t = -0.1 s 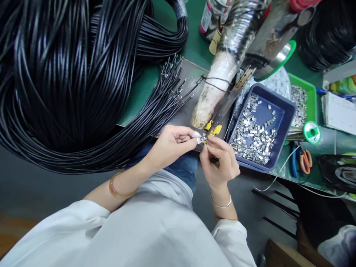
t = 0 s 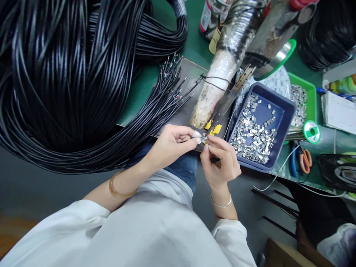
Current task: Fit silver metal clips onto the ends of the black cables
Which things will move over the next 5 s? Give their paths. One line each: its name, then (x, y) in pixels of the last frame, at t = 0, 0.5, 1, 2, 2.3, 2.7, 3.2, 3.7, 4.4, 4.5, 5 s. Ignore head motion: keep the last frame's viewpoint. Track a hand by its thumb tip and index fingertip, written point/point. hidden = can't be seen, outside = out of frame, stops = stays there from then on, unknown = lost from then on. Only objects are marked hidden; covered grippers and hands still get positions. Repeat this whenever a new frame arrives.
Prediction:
black cable: (182, 139) (184, 138) (183, 139) (184, 141) (186, 142) (187, 140) (184, 147) (182, 156) (186, 143) stops
silver metal clip: (204, 139) (205, 139) (204, 139) (205, 139) (204, 140) (205, 138) (208, 143) (201, 149) (205, 140) stops
left hand: (204, 142)/(200, 145) (204, 142)/(201, 145) (204, 142)/(200, 145) (202, 142)/(202, 148) (201, 142)/(205, 146) (201, 141)/(209, 142) (202, 145)/(207, 148) (192, 154)/(203, 148) (203, 144)/(202, 146) (204, 143)/(203, 145) (201, 142)/(203, 144)
right hand: (204, 147)/(206, 148) (205, 145)/(207, 147) (204, 147)/(207, 148) (205, 145)/(207, 147) (205, 145)/(206, 145) (206, 142)/(207, 142) (226, 154)/(229, 153) (198, 154)/(198, 158) (207, 149)/(208, 149) (207, 147)/(208, 147) (204, 148)/(206, 151)

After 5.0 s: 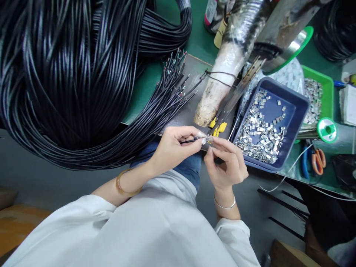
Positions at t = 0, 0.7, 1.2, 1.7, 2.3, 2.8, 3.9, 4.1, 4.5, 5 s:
black cable: hidden (182, 136) (197, 168) (184, 145) (189, 149) (189, 155) (189, 139) stops
silver metal clip: hidden hidden hidden (261, 146) (211, 145) (210, 154) (210, 138) stops
thin silver solder wire: (234, 125) (268, 106) (266, 100) (259, 110) (232, 117) (228, 130) hidden hidden hidden hidden
left hand: (205, 140)/(206, 143) (183, 140)/(183, 136) (212, 181)/(215, 177) (204, 150)/(203, 145) (209, 150)/(208, 151) (211, 157)/(204, 157) (208, 143)/(208, 143) (208, 141)/(208, 140) (208, 142)/(206, 143) (204, 140)/(203, 143)
right hand: (208, 147)/(210, 150) (258, 141)/(266, 146) (254, 134)/(258, 135) (269, 139)/(273, 146) (213, 148)/(211, 148) (211, 155)/(211, 157) (210, 148)/(211, 149) (211, 145)/(211, 146) (210, 147)/(211, 149) (210, 144)/(210, 145)

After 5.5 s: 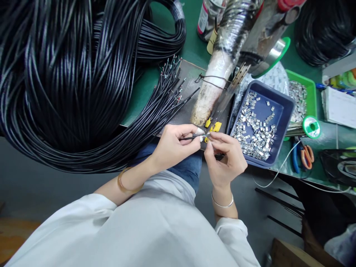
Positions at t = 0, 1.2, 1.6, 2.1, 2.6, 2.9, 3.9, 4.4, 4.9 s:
black cable: (188, 137) (187, 142) (182, 146) (183, 151) (189, 159) (186, 147) (186, 140) (182, 152) hidden
silver metal clip: (207, 135) (209, 142) (205, 143) (205, 143) (209, 150) (207, 144) (206, 140) hidden hidden
thin silver solder wire: hidden hidden hidden (223, 128) (232, 131) (231, 132) (226, 124) (244, 116) (256, 110)
left hand: (202, 140)/(202, 142) (201, 146)/(201, 146) (197, 146)/(199, 154) (196, 149)/(205, 145) (200, 154)/(207, 152) (201, 146)/(203, 147) (202, 140)/(204, 140) (192, 155)/(192, 152) (158, 129)/(164, 127)
right hand: (207, 144)/(209, 144) (211, 143)/(212, 144) (204, 152)/(206, 149) (200, 150)/(201, 150) (211, 149)/(208, 150) (229, 154)/(238, 146) (205, 145)/(206, 148) unknown

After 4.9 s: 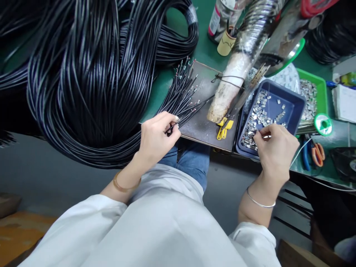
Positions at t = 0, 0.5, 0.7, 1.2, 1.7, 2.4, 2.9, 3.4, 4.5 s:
black cable: (171, 129) (207, 151) (202, 140) (208, 145) (205, 142) (203, 135) stops
silver metal clip: hidden (263, 137) (236, 139) (224, 141) (222, 141) (221, 135) (222, 130) stops
thin silver solder wire: (268, 108) (269, 104) (243, 116) (238, 115) (241, 117) hidden hidden hidden hidden
left hand: (176, 126)/(180, 124) (218, 155)/(221, 156) (218, 143)/(217, 143) (228, 146)/(223, 148) (225, 145)/(217, 149) (221, 136)/(218, 139) (220, 131)/(220, 134) (220, 134)/(222, 137) (219, 135)/(217, 137)
right hand: (257, 135)/(260, 136) (266, 132)/(267, 136) (243, 142)/(245, 145) (226, 143)/(225, 143) (224, 143)/(223, 143) (224, 143)/(225, 144) (223, 139)/(224, 139) stops

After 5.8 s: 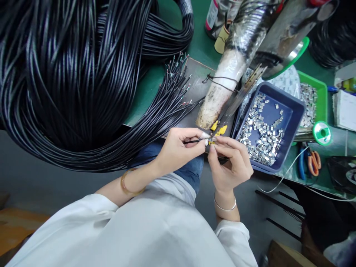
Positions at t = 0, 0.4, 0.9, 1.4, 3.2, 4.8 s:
black cable: (192, 141) (193, 149) (188, 148) (191, 142) (161, 163) hidden
left hand: (209, 143)/(211, 146) (209, 153)/(212, 154) (209, 151)/(209, 153) (210, 142)/(208, 146) (172, 164)/(174, 165) (145, 133)/(137, 139)
right hand: (212, 146)/(213, 146) (211, 152)/(213, 147) (241, 155)/(248, 150) (212, 147)/(214, 148) (285, 221)/(294, 206) unknown

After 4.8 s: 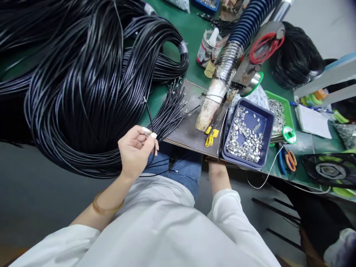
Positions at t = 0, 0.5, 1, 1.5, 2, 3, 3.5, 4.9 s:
black cable: (151, 122) (151, 127) (161, 178) (205, 168) (181, 142) (192, 148) (193, 153) (191, 143)
silver metal clip: hidden hidden hidden hidden (246, 144) (208, 146) (208, 149) (208, 143)
thin silver solder wire: hidden hidden hidden hidden (250, 118) (221, 124) (222, 128) hidden
left hand: (158, 134)/(151, 138) (158, 141)/(151, 145) (170, 172)/(171, 172) (223, 178)/(224, 180) (194, 142)/(194, 140) (210, 150)/(206, 150) (206, 151)/(205, 156) (208, 145)/(205, 145)

